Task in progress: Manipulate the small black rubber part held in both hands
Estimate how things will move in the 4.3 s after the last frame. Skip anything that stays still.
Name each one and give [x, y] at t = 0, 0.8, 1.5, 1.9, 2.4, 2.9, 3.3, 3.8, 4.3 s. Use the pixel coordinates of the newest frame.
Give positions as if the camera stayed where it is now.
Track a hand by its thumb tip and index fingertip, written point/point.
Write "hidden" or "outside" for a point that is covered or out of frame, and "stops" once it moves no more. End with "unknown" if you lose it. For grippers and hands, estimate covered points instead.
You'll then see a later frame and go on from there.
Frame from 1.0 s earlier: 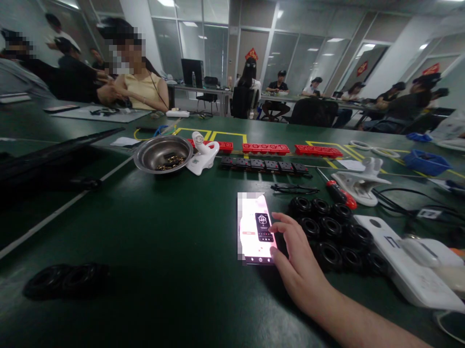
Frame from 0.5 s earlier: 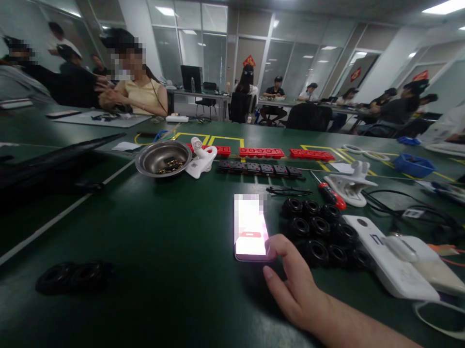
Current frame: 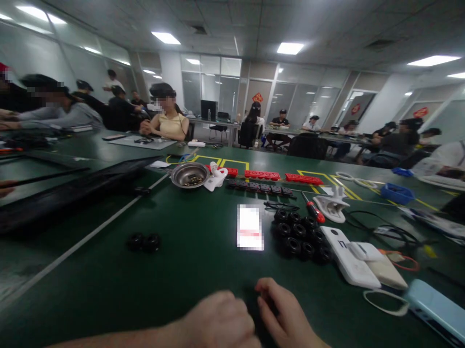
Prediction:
small black rubber tire: [152, 243] [194, 277] [243, 316] [253, 299] [242, 282] [239, 273] [240, 277] [244, 281] [247, 282]
right hand: [260, 301]/[253, 297] [282, 298]/[277, 302] [253, 334]/[255, 299] [265, 283]/[264, 291] [241, 284]/[238, 278] [242, 284]/[240, 260] [242, 287]/[239, 278] [255, 294]/[246, 272] [254, 290]/[250, 276]

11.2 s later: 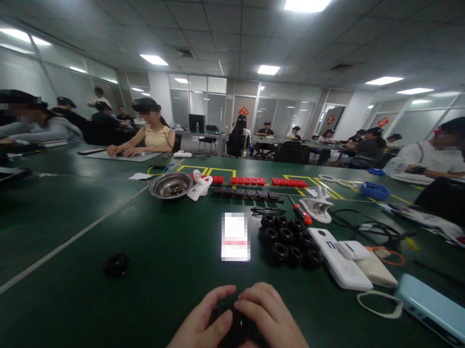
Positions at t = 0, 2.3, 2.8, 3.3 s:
left hand: [229, 309]/[234, 291] [234, 328]/[236, 291] [235, 331]/[237, 292] [228, 318]/[237, 296]
right hand: outside/[234, 310] outside/[240, 314] outside/[240, 320] [239, 347]/[234, 317]

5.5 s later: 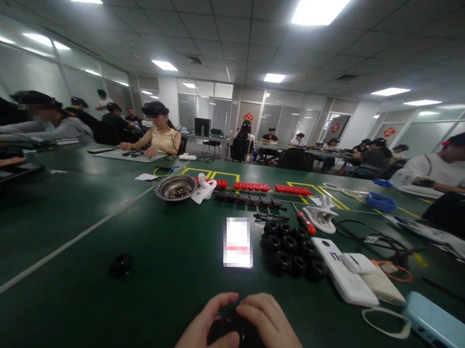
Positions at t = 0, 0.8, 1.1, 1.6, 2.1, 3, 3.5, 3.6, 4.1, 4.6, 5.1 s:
small black rubber tire: [233, 329] [234, 334] [233, 333] [235, 334] [234, 331] [241, 333] [244, 334] [242, 337] outside outside [286, 340]

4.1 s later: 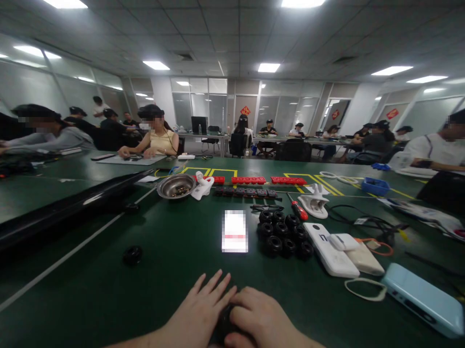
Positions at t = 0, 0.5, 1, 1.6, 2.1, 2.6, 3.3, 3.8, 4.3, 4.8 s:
small black rubber tire: [226, 323] outside [270, 303] [221, 300] [219, 301] [222, 300] [225, 297] stops
left hand: [235, 347]/[241, 289] outside/[238, 293] outside/[237, 290] [215, 280]/[228, 284] [216, 276]/[229, 294] [219, 286]/[229, 290] [220, 288]/[230, 284] [222, 287]/[230, 282] [221, 284]/[230, 278] [221, 282]/[229, 277]
right hand: [225, 340]/[231, 334] outside [268, 305]/[272, 313] [217, 314]/[214, 280] [225, 321]/[217, 280] [220, 324]/[220, 279] [222, 319]/[225, 283] [221, 317]/[222, 283] [223, 313]/[222, 284] [223, 312]/[224, 284]

